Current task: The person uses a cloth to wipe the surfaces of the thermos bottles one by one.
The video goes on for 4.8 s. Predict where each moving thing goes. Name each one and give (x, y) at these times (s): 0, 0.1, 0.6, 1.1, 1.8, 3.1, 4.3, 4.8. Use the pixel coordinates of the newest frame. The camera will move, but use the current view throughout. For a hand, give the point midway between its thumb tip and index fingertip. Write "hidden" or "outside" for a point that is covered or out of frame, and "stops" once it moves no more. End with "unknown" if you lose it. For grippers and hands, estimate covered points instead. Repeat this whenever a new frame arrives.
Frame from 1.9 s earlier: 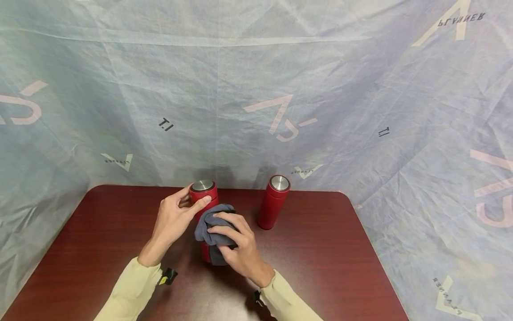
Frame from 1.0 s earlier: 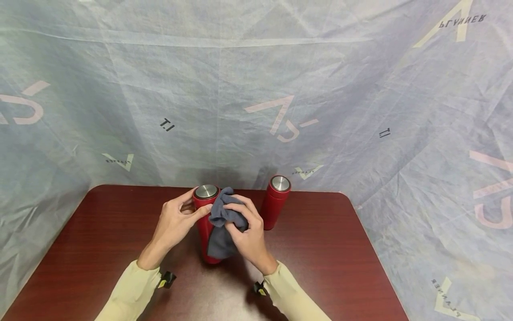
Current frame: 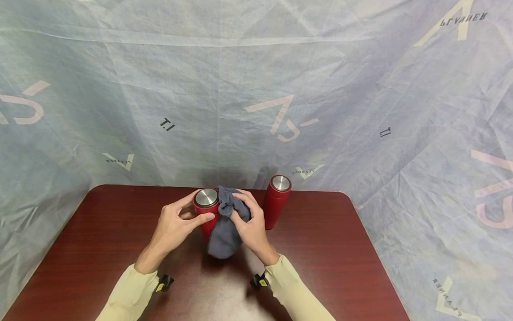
blue-gray cloth: (228, 222) (228, 223) (230, 221) (231, 219) (235, 226) (238, 238) (236, 232) (234, 227)
left hand: (208, 202) (208, 203) (210, 205) (212, 209) (214, 213) stops
right hand: (229, 203) (228, 202) (225, 195) (224, 194) (220, 203) (220, 217) (220, 208) (222, 203)

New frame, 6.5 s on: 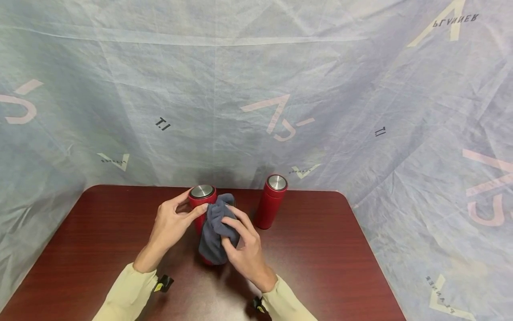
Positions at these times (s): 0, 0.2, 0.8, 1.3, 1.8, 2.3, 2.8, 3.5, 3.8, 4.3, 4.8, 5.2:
red thermos with silver top: (206, 224) (205, 223) (206, 217) (209, 214) (209, 212) (208, 212) (206, 209) (206, 212) (208, 213) (209, 215) (204, 214) (203, 214)
blue-gray cloth: (219, 229) (214, 229) (214, 218) (220, 224) (219, 231) (219, 241) (219, 246) (215, 239) (216, 236) (215, 230) (207, 233) (220, 234)
left hand: (202, 196) (201, 195) (202, 186) (207, 185) (205, 184) (202, 184) (200, 182) (202, 185) (203, 188) (206, 191) (202, 192) (202, 192)
right hand: (222, 228) (218, 231) (209, 227) (197, 231) (195, 242) (195, 256) (197, 264) (194, 256) (195, 251) (197, 242) (205, 244) (222, 240)

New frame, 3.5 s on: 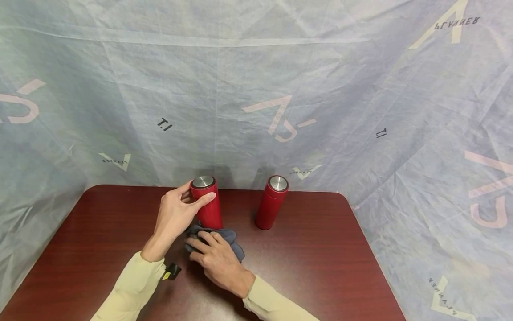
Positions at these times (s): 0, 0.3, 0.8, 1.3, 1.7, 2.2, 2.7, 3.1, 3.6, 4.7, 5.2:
blue-gray cloth: (216, 240) (217, 236) (216, 230) (208, 233) (221, 235) (234, 235) (236, 233) (237, 233) (237, 234) (236, 228) (244, 215)
left hand: (203, 186) (204, 189) (207, 192) (203, 192) (203, 193) (201, 194) (201, 199) (197, 208) (201, 212) stops
right hand: (195, 257) (196, 251) (198, 243) (206, 244) (223, 241) (234, 228) (237, 226) (239, 227) (239, 227) (239, 219) (246, 210)

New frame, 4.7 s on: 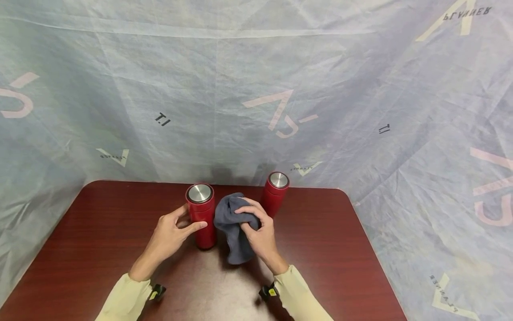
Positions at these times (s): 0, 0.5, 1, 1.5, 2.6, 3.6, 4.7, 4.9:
blue-gray cloth: (236, 226) (244, 213) (235, 210) (230, 212) (225, 216) (230, 219) stops
left hand: (201, 212) (202, 212) (205, 215) (206, 217) (204, 219) (205, 223) (208, 220) (205, 217)
right hand: (238, 216) (245, 207) (235, 208) (222, 214) (214, 197) (221, 195) (229, 198) (229, 201)

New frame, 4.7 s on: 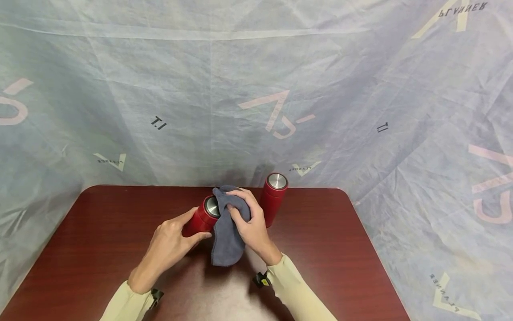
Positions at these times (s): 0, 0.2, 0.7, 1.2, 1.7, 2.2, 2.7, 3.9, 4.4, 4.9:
red thermos with silver top: (200, 223) (199, 223) (197, 224) (198, 223) (198, 224) (197, 224) (188, 213) (180, 203) (185, 204) (185, 204)
blue-gray cloth: (229, 226) (227, 225) (220, 220) (222, 218) (233, 224) (234, 231) (234, 239) (222, 250) (227, 244) (225, 246)
left hand: (206, 223) (203, 220) (198, 219) (199, 218) (198, 217) (196, 217) (183, 209) (175, 200) (178, 200) (179, 201)
right hand: (227, 200) (227, 203) (217, 216) (220, 214) (233, 212) (235, 217) (238, 221) (226, 231) (230, 225) (227, 225)

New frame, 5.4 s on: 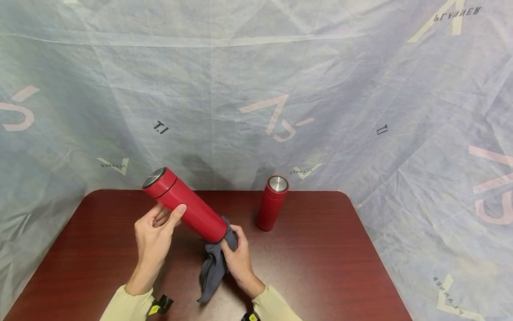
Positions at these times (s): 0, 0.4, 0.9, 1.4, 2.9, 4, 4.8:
red thermos with silver top: (186, 205) (186, 205) (185, 205) (184, 206) (190, 220) (191, 210) (200, 205)
blue-gray cloth: (217, 256) (213, 264) (214, 266) (220, 259) (244, 253) (303, 221) (300, 224)
left hand: (180, 204) (180, 203) (180, 203) (178, 204) (186, 215) (190, 204) (200, 200)
right hand: (221, 233) (217, 240) (217, 245) (224, 239) (246, 236) (308, 206) (299, 209)

